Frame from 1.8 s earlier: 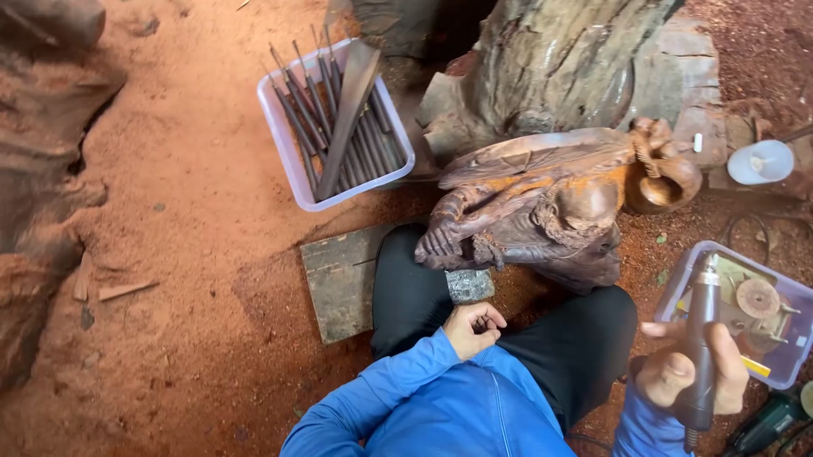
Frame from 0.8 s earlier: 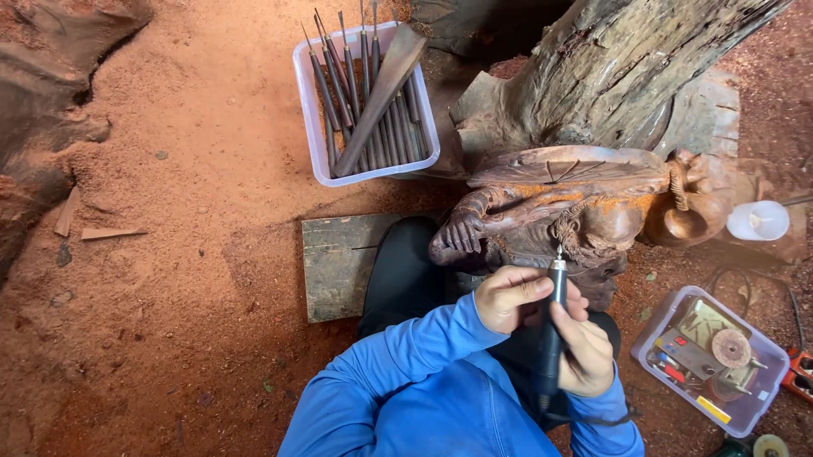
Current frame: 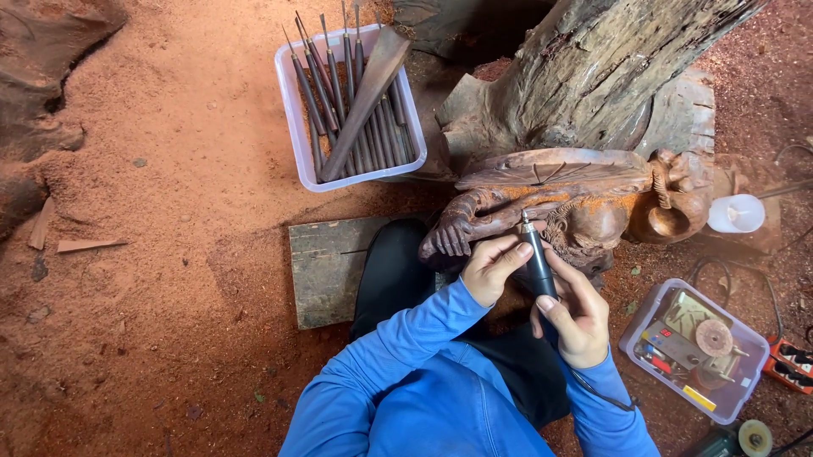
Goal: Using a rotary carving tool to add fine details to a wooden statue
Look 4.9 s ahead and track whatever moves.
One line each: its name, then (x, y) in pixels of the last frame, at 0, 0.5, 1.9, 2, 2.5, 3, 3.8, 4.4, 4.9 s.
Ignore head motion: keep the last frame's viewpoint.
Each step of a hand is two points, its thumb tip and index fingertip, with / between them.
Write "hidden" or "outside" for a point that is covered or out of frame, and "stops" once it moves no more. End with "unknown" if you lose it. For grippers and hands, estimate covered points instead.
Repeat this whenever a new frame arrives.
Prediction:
black rotary carving tool: (540, 273) (557, 274) (561, 270) (556, 274) (549, 271) (554, 276) (567, 286) (579, 279) (578, 279)
left hand: (536, 243)/(544, 260) (553, 244)/(556, 263) (577, 252)/(580, 260) (580, 256)/(583, 263) (570, 259)/(575, 262) (570, 265)/(580, 262) (590, 267)/(590, 274) (588, 256)/(585, 274) (588, 253)/(585, 268)
right hand: (545, 296)/(550, 249) (559, 296)/(571, 251) (545, 290)/(570, 256) (538, 290)/(568, 259) (529, 286)/(560, 260) (528, 291)/(564, 265) (544, 303)/(581, 273) (569, 303)/(592, 260) (571, 305)/(591, 261)

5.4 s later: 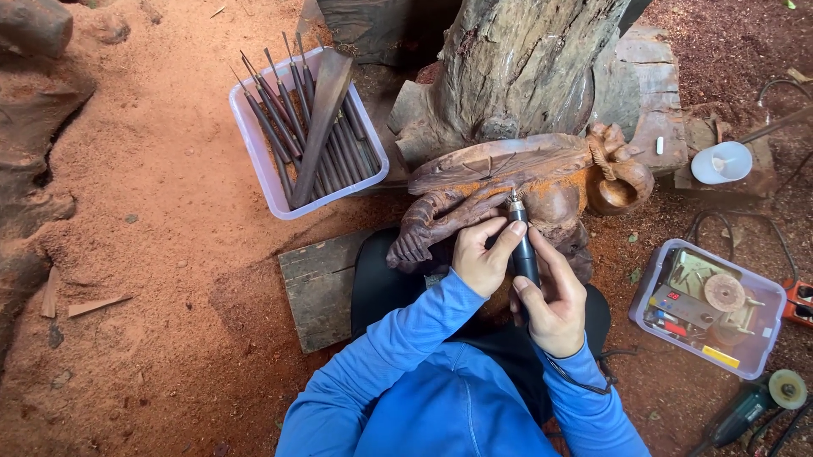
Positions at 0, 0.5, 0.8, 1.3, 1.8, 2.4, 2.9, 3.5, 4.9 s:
black rotary carving tool: (523, 251) (522, 249) (520, 245) (524, 250) (568, 300) (617, 248) (620, 221) (614, 222) (632, 229)
left hand: (523, 222)/(526, 238) (520, 222)/(525, 239) (518, 221)/(523, 235) (525, 226)/(527, 233) (551, 252)/(577, 261) (605, 210)/(610, 209) (614, 185)/(622, 185) (600, 185)/(610, 185) (619, 195)/(626, 194)
right hand: (523, 278)/(535, 232) (520, 274)/(536, 230) (512, 278)/(533, 231) (512, 283)/(541, 237) (571, 320)/(582, 284) (608, 265)/(616, 227) (608, 237)/(623, 202) (595, 232)/(610, 199) (619, 242)/(631, 207)

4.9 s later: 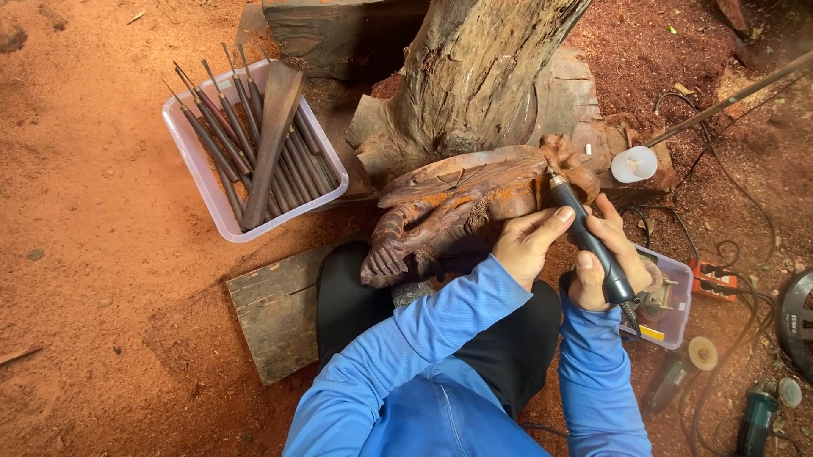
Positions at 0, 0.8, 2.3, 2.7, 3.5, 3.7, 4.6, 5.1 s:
black rotary carving tool: (592, 241) (601, 241) (569, 239) (573, 250) (583, 244) (584, 244) (625, 262) (632, 238)
left hand: (578, 210)/(582, 209) (580, 213)/(584, 211) (570, 204)/(578, 204) (576, 215)/(578, 212) (575, 216)/(578, 212) (576, 216)/(580, 212) (587, 225)/(592, 220) (582, 211)/(594, 202)
right hand: (584, 254)/(591, 221) (601, 253)/(604, 219) (548, 253)/(566, 221) (553, 265)/(573, 234) (570, 259)/(584, 226) (571, 260)/(585, 226) (608, 252)/(606, 218) (608, 221)/(613, 194)

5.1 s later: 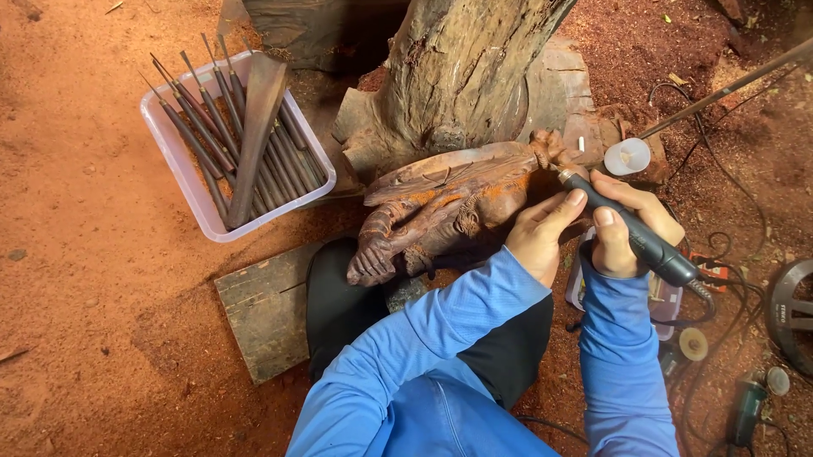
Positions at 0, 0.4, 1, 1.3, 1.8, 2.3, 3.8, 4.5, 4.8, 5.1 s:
black rotary carving tool: (628, 228) (634, 238) (542, 243) (547, 244) (554, 251) (554, 254) (579, 258) (571, 254) stops
left hand: (576, 201)/(588, 191) (582, 209)/(593, 201) (541, 205)/(542, 203) (540, 211)/(545, 211) (554, 213)/(558, 212) (560, 217)/(563, 216) (562, 216)/(566, 211) (554, 210)/(561, 210) (551, 209)/(561, 207) (554, 206)/(564, 203)
right hand: (603, 212)/(608, 183) (608, 222)/(612, 193) (515, 241)/(545, 211) (524, 241)/(551, 211) (531, 247)/(561, 217) (531, 249)/(561, 221) (562, 255)/(571, 221) (553, 251)/(565, 218) (548, 251)/(562, 218) (544, 252)/(560, 219)

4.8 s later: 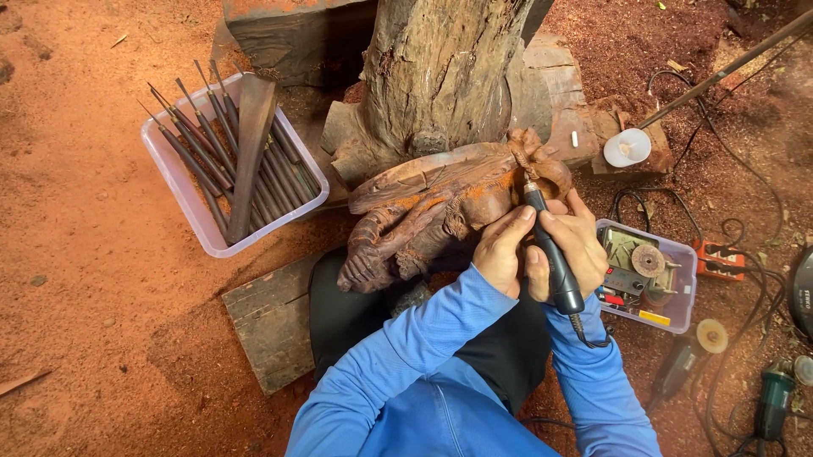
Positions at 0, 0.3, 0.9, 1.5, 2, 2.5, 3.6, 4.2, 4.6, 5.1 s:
black rotary carving tool: (553, 249) (549, 247) (564, 250) (563, 253) (565, 259) (536, 269) stops
left hand: (533, 206)/(544, 203) (533, 202)/(544, 198) (550, 208)/(554, 210) (544, 214)/(552, 216) (551, 215)/(558, 216) (540, 224)/(546, 231) (540, 224)/(549, 236) (542, 221)/(551, 231) (543, 220)/(552, 231) (547, 225)/(555, 231)
right hand: (530, 247)/(541, 214) (526, 249)/(539, 215) (544, 250)/(551, 216) (543, 251)/(547, 218) (543, 264)/(555, 225) (509, 271)/(538, 238) (514, 264)/(538, 237) stops

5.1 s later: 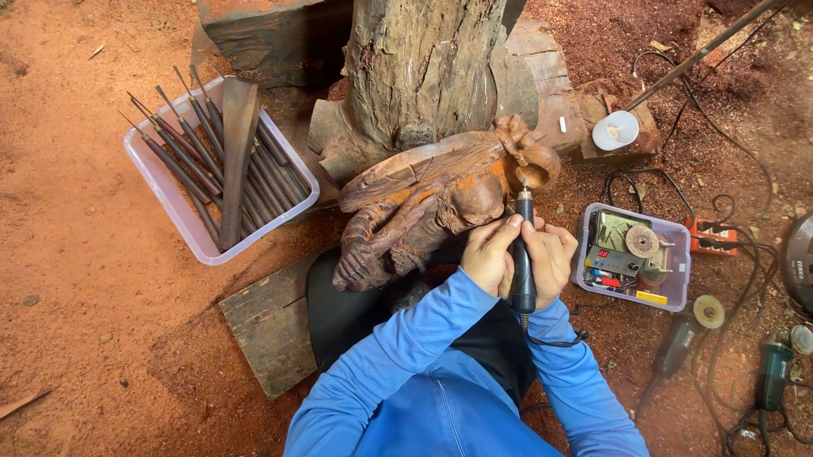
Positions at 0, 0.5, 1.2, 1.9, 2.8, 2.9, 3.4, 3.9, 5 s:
black rotary carving tool: (523, 253) (525, 255) (690, 300) (688, 119) (657, 160) (667, 171) hidden hidden (629, 305)
left hand: (530, 211)/(539, 217) (528, 215)/(540, 223) (389, 243)/(370, 215) (405, 234)/(391, 204) (493, 314)/(512, 310) (549, 317)/(557, 311) (536, 309)/(541, 307) (486, 275)/(489, 272) (432, 364)/(414, 356)
right hand: (497, 249)/(522, 222) (499, 252)/(524, 224) (685, 288)/(695, 266) (705, 147)/(680, 133) (693, 191)/(648, 168) (705, 202)/(655, 167) (700, 177)/(662, 136) (702, 195)/(663, 132) (640, 307)/(637, 268)

